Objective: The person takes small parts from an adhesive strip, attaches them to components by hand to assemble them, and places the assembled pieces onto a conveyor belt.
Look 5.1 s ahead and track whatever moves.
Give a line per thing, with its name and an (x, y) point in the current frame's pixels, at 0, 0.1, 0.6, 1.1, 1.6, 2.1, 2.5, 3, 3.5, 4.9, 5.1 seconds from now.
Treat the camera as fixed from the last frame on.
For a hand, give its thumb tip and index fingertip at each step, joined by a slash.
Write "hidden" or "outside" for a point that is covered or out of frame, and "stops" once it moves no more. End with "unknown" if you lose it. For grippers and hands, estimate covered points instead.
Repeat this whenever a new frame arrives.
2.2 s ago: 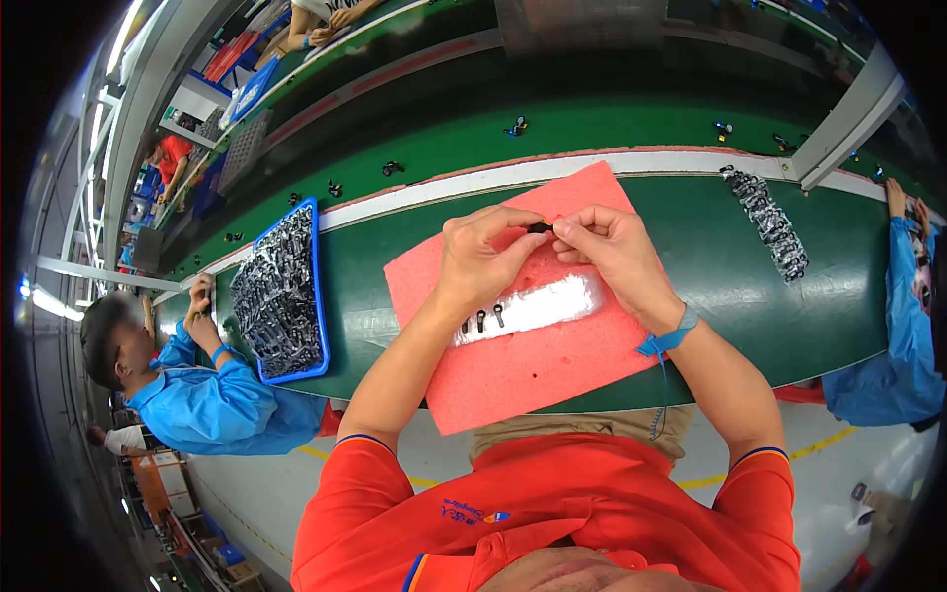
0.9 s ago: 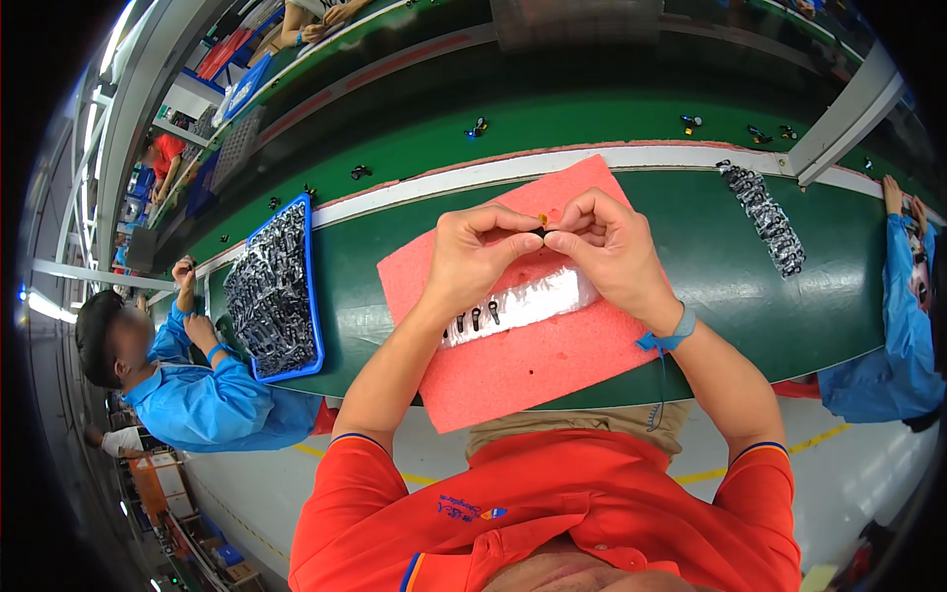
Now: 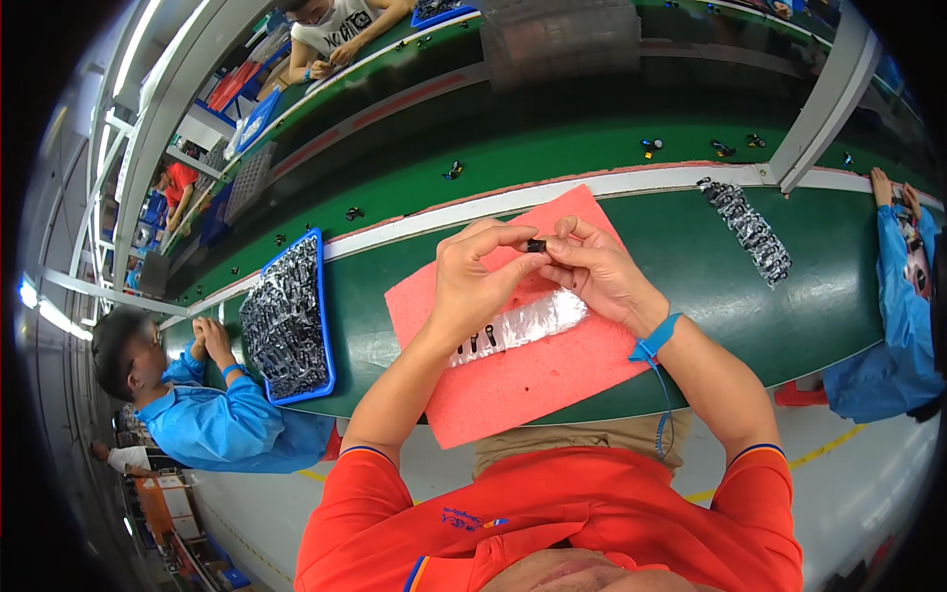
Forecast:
black earbud assembly: (536, 246) (540, 244) (504, 156) (467, 175) stops
black earbud assembly: (651, 147) (651, 147) (651, 147) (651, 147) (651, 147) (651, 147) (651, 147) (651, 147) hidden (516, 262) (513, 263)
small black earbud cover: (490, 334) (490, 334) (490, 334) (490, 334) (485, 334) (492, 304) (504, 280) (517, 257) (539, 261) (530, 247) (525, 246)
left hand: (536, 261)/(533, 234) (539, 257)/(540, 232) (502, 162)/(493, 151) (457, 290)/(452, 282) (478, 340)/(476, 330) (475, 337)/(474, 323) (494, 288)/(496, 274) (533, 196)/(534, 183) (649, 157)/(650, 144) (527, 276)/(526, 256) (528, 274)/(525, 254)
right hand: (553, 240)/(563, 237) (555, 239)/(566, 237) (547, 241)/(550, 235) (519, 318)/(515, 310) (506, 341)/(502, 333) (508, 309)/(501, 301) (523, 276)/(509, 261) (531, 262)/(529, 256) (525, 264)/(522, 255) (541, 255)/(536, 246) (538, 255)/(532, 248)

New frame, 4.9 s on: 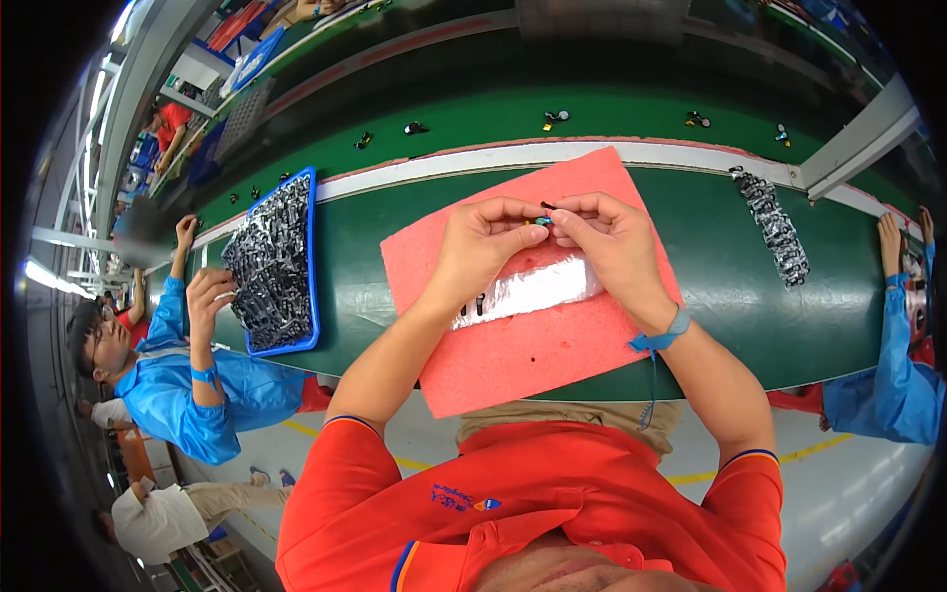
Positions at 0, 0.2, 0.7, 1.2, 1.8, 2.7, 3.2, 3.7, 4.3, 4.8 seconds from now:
black earbud assembly: (543, 221) (540, 221) (531, 223) (530, 226) (543, 222) (540, 226) (532, 227) (550, 217) (509, 110) (464, 134)
small black earbud cover: (549, 206) (544, 203) (536, 221) (535, 224) (541, 225) (539, 226) (533, 225) (547, 214) hidden hidden
left hand: (541, 236)/(541, 214) (542, 234)/(541, 212) (535, 235)/(533, 215) (534, 236)/(534, 216) (531, 230)/(532, 211) (527, 235)/(532, 215) (531, 239)/(532, 205) (544, 227)/(544, 197) (508, 117)/(505, 104) (426, 204)/(422, 189)
right hand: (559, 215)/(554, 206) (557, 215)/(550, 207) (554, 223)/(548, 216) (553, 227)/(549, 221) (551, 229)/(550, 215) (552, 234)/(545, 221) (548, 232)/(545, 231) (562, 212)/(545, 218) (555, 214)/(545, 207) (419, 568)/(364, 550)

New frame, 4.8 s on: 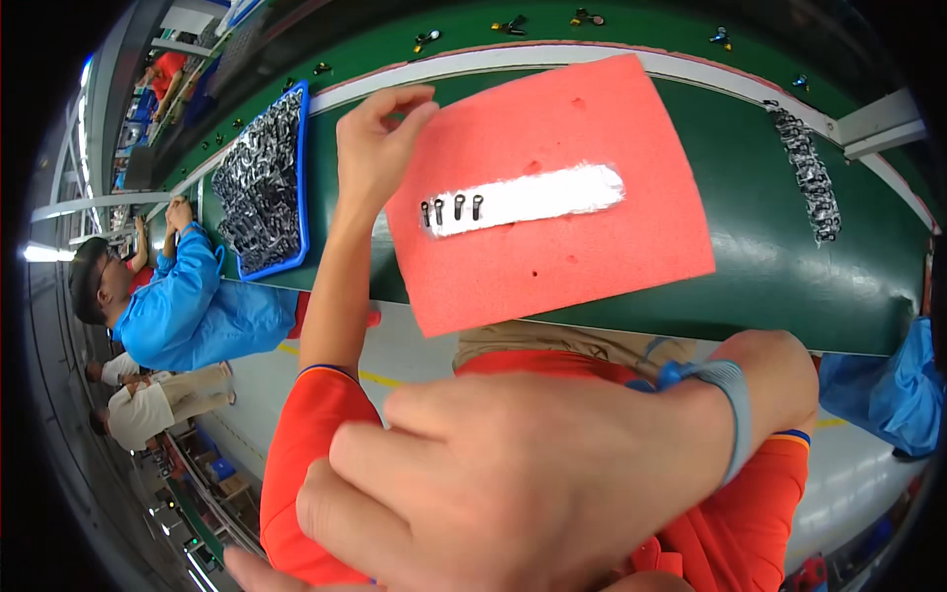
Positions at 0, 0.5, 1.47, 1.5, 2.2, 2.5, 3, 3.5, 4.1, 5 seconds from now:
black earbud assembly: (721, 37) (721, 37) (721, 37) (721, 37) (721, 37) (721, 37) (661, 22) (637, 90) (592, 101) (583, 113)
small black earbud cover: (476, 207) (476, 207) hidden hidden (508, 171) (563, 132) (595, 91) (605, 78) (590, 99) (581, 123)
left hand: (434, 108)/(431, 93) (454, 219)/(452, 213) (461, 217)/(453, 213) (460, 215)/(453, 212) (500, 194)/(495, 173) (556, 135)/(558, 126) (635, 32)/(648, 18) (585, 90)/(589, 92) (584, 126)/(586, 108) (572, 133)/(577, 112)
right hand: (378, 521)/(313, 495) (525, 233)/(512, 217) (498, 221)/(501, 219) (501, 224)/(506, 222) (526, 166)/(522, 168) (575, 133)/(571, 134) (617, 100)/(621, 106) (624, 95)/(630, 94) (613, 112)/(612, 114) (604, 124)/(600, 135)

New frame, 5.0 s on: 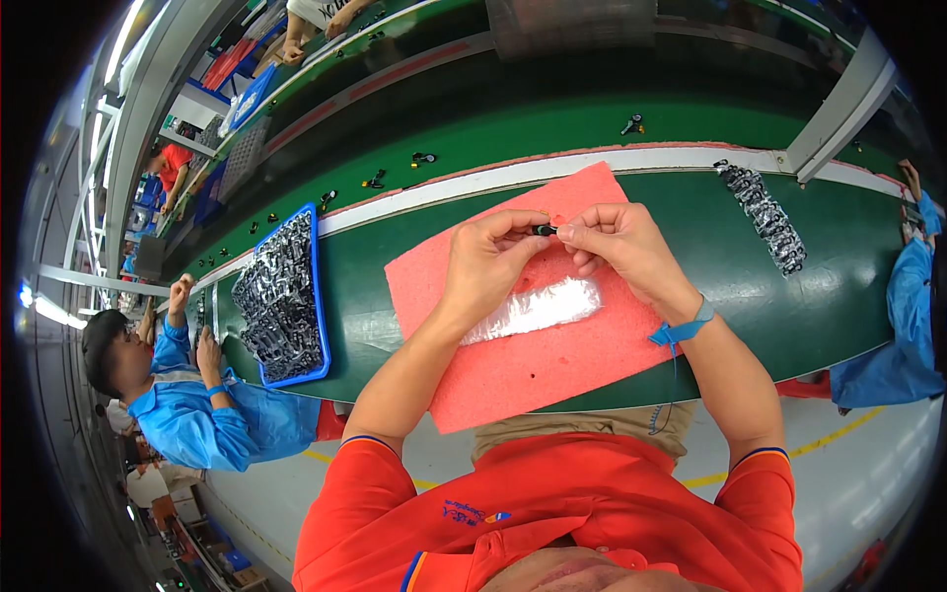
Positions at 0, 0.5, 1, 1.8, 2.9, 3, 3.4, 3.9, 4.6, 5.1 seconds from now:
black earbud assembly: (543, 231) (543, 233) (549, 224) (546, 227) (538, 225) (528, 220) (441, 137) (458, 129) stops
small black earbud cover: (464, 324) (464, 324) (464, 324) (464, 324) (464, 324) (464, 324) (464, 324) (464, 324) (497, 272) (505, 270)
shiny clear adhesive strip: (528, 311) (528, 311) (528, 311) (528, 311) (528, 311) (528, 311) (528, 311) (528, 311) (540, 270) (555, 267)
left hand: (542, 240)/(543, 219) (543, 242)/(546, 221) (539, 234)/(544, 220) (538, 238)/(545, 225) (531, 239)/(536, 222) (523, 230)/(528, 214) (462, 137)/(457, 128) (423, 202)/(416, 188) (492, 300)/(494, 260) (500, 290)/(503, 256)
right hand: (565, 229)/(565, 238) (562, 233)/(564, 241) (561, 231)/(565, 233) (554, 238)/(559, 235) (555, 231)/(548, 227) (548, 229)/(543, 220) (544, 244)/(542, 233) (554, 246)/(552, 238) (588, 287)/(573, 249) (533, 285)/(526, 264)

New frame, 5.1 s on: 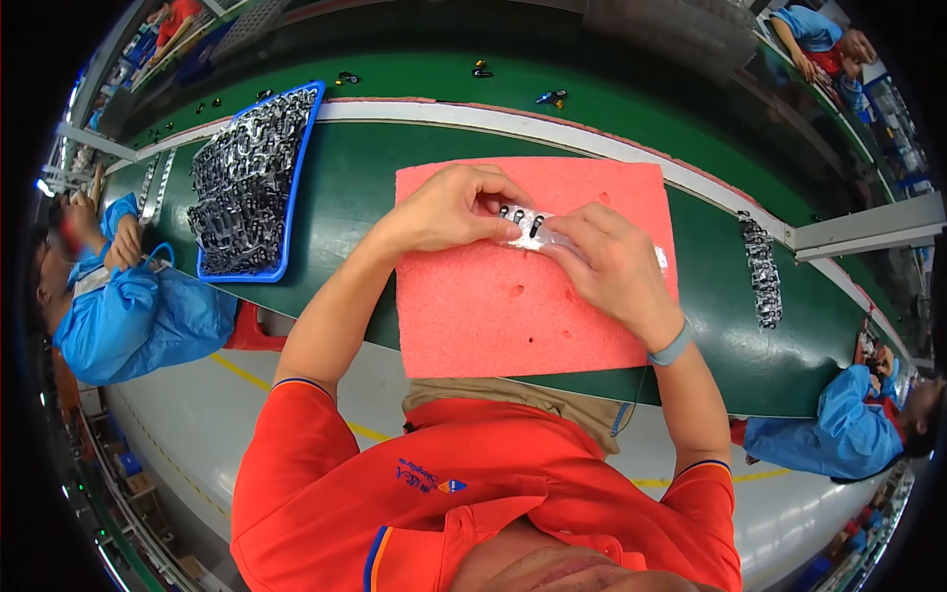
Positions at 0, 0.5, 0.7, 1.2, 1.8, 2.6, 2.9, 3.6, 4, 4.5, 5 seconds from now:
small black earbud cover: (536, 226) (532, 222) (530, 223) (548, 219) (569, 213) (581, 212) (577, 212) (571, 221) (574, 203) (577, 205) (586, 204)
left hand: (514, 243)/(525, 210) (520, 230)/(525, 204) (522, 232)/(528, 208) (523, 235)/(529, 209) (509, 213)/(511, 185) (286, 435)/(274, 398) (601, 192)/(602, 101) (453, 511)/(441, 468) (535, 245)/(525, 235) (441, 158)/(453, 145) (394, 108)/(420, 61)
right hand: (553, 250)/(555, 227) (543, 236)/(546, 217) (541, 237)/(543, 218) (542, 234)/(543, 219) (584, 219)/(576, 211) (588, 222)/(583, 213) (586, 226)/(577, 215) (599, 229)/(590, 218) (587, 205)/(576, 193) (591, 212)/(581, 198) (604, 212)/(595, 198)

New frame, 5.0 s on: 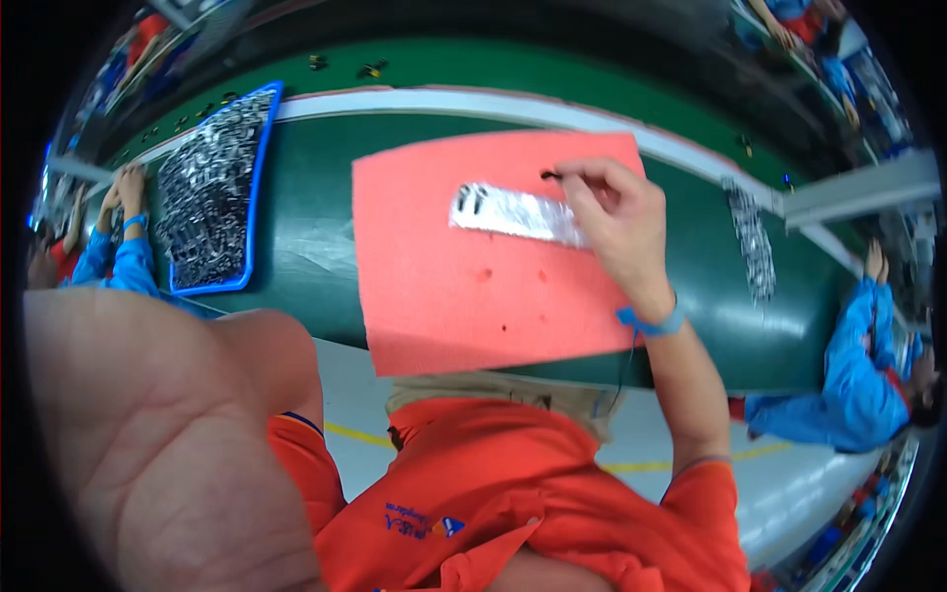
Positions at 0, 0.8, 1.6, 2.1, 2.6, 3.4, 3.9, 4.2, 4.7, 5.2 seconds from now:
black earbud assembly: (744, 144) (744, 144) (718, 137) (597, 72) (530, 145) (547, 171) (553, 165) (552, 157) (551, 165) (551, 168)
small black earbud cover: (550, 175) (546, 175) (548, 170) (549, 167) (587, 154) (558, 174) (557, 170) (562, 164) (549, 171) (548, 173)
left hand: (301, 67)/(340, 26) (667, 42)/(668, 29) (710, 142)/(711, 132) (578, 78)/(573, 75) (534, 144)/(546, 141) (559, 188)/(558, 135) (547, 188)/(553, 160) (543, 183)/(546, 157) stops
right hand: (572, 183)/(562, 170) (563, 182)/(550, 175) (533, 206)/(539, 202) (562, 175)/(549, 165) (599, 163)/(591, 152) (573, 182)/(569, 169) (570, 179)/(565, 171) (579, 174)/(576, 165) (569, 176)/(563, 172) (567, 178)/(564, 175)

